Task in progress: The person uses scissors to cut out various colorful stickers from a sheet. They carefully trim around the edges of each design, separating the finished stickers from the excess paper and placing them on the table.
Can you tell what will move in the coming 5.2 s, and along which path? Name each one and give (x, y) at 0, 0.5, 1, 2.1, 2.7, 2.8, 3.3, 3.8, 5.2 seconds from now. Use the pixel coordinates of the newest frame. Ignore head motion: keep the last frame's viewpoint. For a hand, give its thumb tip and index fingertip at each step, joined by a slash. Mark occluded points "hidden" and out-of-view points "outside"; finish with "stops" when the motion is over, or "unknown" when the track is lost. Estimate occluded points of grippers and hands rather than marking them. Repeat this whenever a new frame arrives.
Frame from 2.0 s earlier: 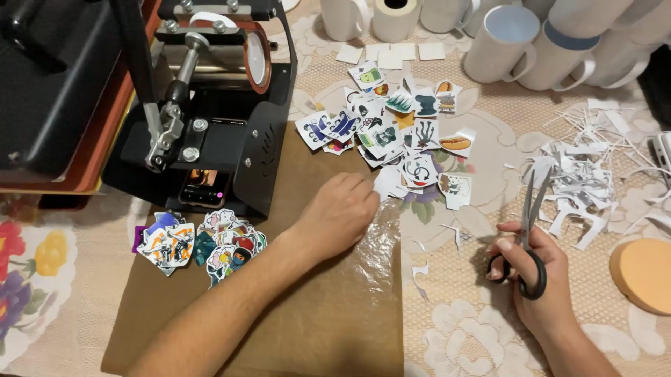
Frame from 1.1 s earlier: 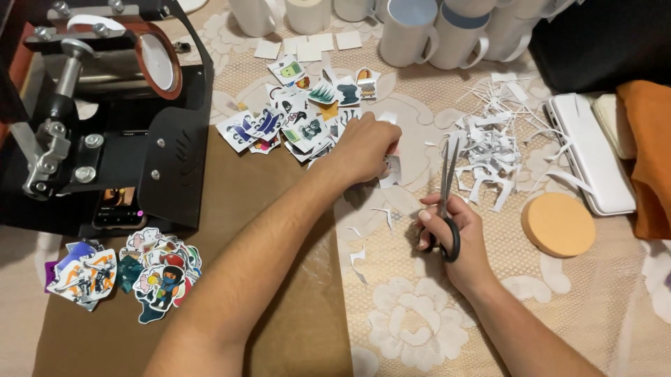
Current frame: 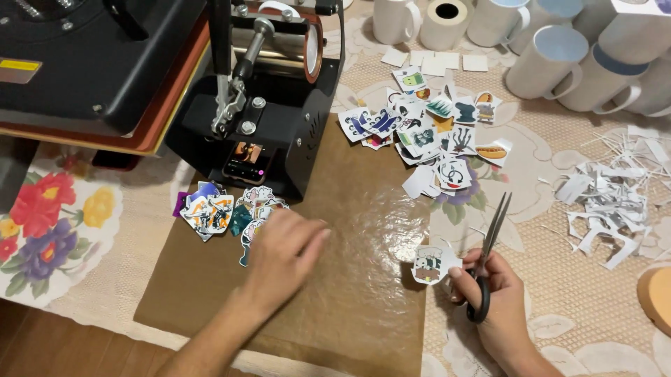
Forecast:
black-handled scissors: (481, 266) (480, 266) (479, 266) (479, 269) (450, 263) (453, 267) (463, 273) (432, 285) (421, 291)
cartoon bears sticker: (432, 265) (431, 265) (431, 266) (432, 268) (403, 257) (403, 262) (414, 266) (402, 251) (403, 257)
left hand: (329, 233)/(323, 228) (271, 203)/(252, 169) (273, 207)/(257, 171) (278, 230)/(290, 216) (412, 254)/(409, 244) (416, 267)/(411, 256) (417, 266)/(416, 266) (409, 250)/(409, 258) (407, 252)/(402, 273)
right hand: (453, 270)/(465, 263) (454, 268)/(464, 262) (453, 269)/(462, 262) (454, 271)/(462, 262) (422, 264)/(435, 254) (422, 271)/(435, 260) (433, 272)/(447, 264) (404, 306)/(419, 305) (392, 311)/(412, 314)

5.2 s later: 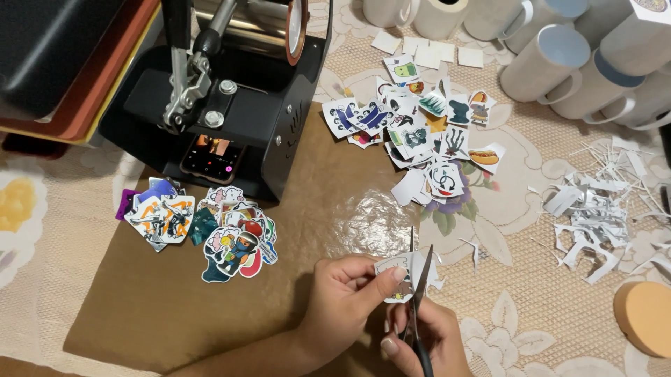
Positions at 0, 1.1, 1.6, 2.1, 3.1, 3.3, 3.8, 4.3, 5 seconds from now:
black-handled scissors: (413, 314) (413, 310) (414, 308) (412, 304) (416, 304) (417, 305) stops
cartoon bears sticker: (396, 278) (394, 276) (394, 275) (392, 274) (398, 285) (399, 288) (402, 291) (404, 294) (405, 298)
left hand: (402, 272)/(395, 296) (400, 268)/(394, 285) (403, 268)/(363, 295) (399, 266)/(359, 291) (407, 279)/(395, 299) (409, 282)/(395, 300) (411, 285)/(386, 304) (413, 289)/(393, 305) (413, 294)/(401, 305)
right hand: (383, 339)/(402, 337) (383, 335)/(403, 335) (384, 333)/(405, 336) (384, 333)/(405, 340) (391, 331)/(411, 341) (391, 328)/(405, 339) (396, 326)/(412, 309) (395, 327)/(416, 302) (398, 325)/(394, 317)

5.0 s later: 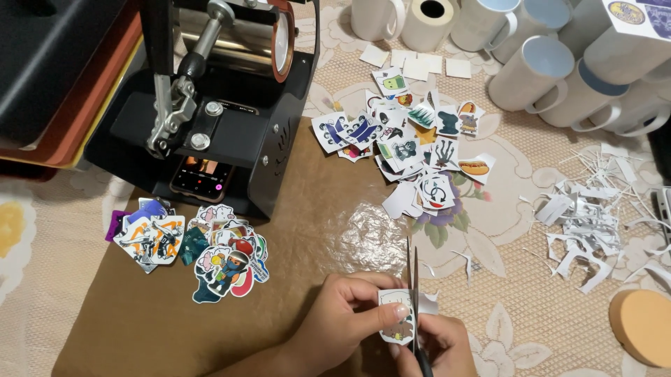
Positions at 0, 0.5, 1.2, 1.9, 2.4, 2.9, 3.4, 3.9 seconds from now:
black-handled scissors: (414, 317) (422, 312) (419, 315) (413, 307) (415, 300) (418, 303) (421, 309) (410, 321)
cartoon bears sticker: (396, 315) (406, 310) (401, 314) (387, 275) (393, 295) (399, 302) (396, 306) (380, 316)
left hand: (404, 311)/(392, 323) (407, 308)/(403, 311) (403, 310)/(391, 318) (382, 271)/(385, 264) (396, 290)/(396, 299) (401, 298)/(389, 316) (401, 302)/(386, 315) (384, 316)/(369, 317)
right hand: (392, 341)/(388, 333) (394, 327)/(390, 323) (395, 338)/(395, 339) (395, 344)/(395, 284) (390, 330)/(399, 320) (391, 330)/(393, 310) (394, 336)/(396, 322) (390, 358)/(399, 358)

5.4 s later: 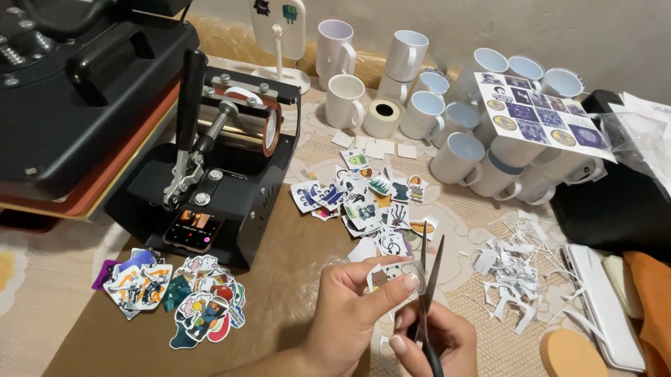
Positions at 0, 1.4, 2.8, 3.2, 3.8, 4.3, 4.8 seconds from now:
left hand: (416, 281)/(418, 275) (412, 279)/(414, 270) (409, 287)/(387, 295) (411, 290)/(400, 290) (412, 292)/(400, 293) (415, 297)/(408, 294) (416, 295)/(410, 294)

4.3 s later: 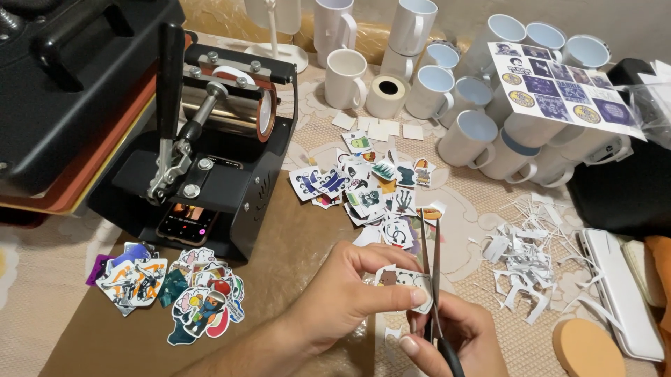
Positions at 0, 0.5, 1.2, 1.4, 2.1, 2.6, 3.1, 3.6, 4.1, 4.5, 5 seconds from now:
cartoon bears sticker: (404, 287) (407, 282) (403, 266) (401, 263) (400, 267) (398, 267) (402, 266) (404, 281) (402, 280) (408, 287) (411, 292)
left hand: (425, 297)/(417, 294) (426, 297)/(419, 295) (415, 273)/(420, 265) (414, 268)/(418, 257) (409, 270)/(403, 267) (408, 271)/(392, 278) (408, 259)/(412, 249) (412, 273)/(407, 271) (410, 270)/(408, 263) (418, 277)/(413, 273) (420, 282)/(414, 279)
right hand: (402, 337)/(411, 324) (404, 336)/(421, 335) (403, 338)/(421, 336) (402, 338)/(421, 340) (398, 342)/(418, 344) (398, 342)/(418, 346) (398, 339)/(420, 345) (401, 344)/(420, 348) (399, 341)/(420, 347) (403, 338)/(422, 341) (405, 337)/(417, 335)

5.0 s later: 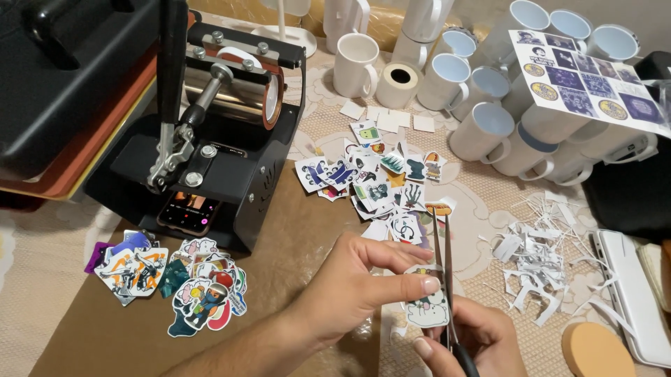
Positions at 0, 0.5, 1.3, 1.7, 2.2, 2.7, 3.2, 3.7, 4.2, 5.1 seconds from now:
cartoon bears sticker: (426, 295) (427, 297) (411, 283) (405, 273) (408, 264) (409, 266) (411, 269) (412, 276) (413, 281) (420, 285)
left hand: (436, 285)/(429, 281) (438, 289)/(433, 283) (428, 274)/(427, 262) (425, 261)/(426, 256) (429, 264)/(436, 259) (430, 268)/(435, 252) (430, 272)/(432, 258) (433, 278)/(434, 275) (433, 284)/(434, 275) (437, 289)/(438, 276)
right hand: (414, 339)/(426, 336) (417, 340)/(417, 310) (413, 340)/(435, 347) (412, 341)/(434, 348) (412, 335)/(433, 342) (414, 335)/(432, 338) (413, 335)/(433, 338) (413, 337)/(433, 338) (413, 338)/(436, 340) (421, 338)/(430, 327)

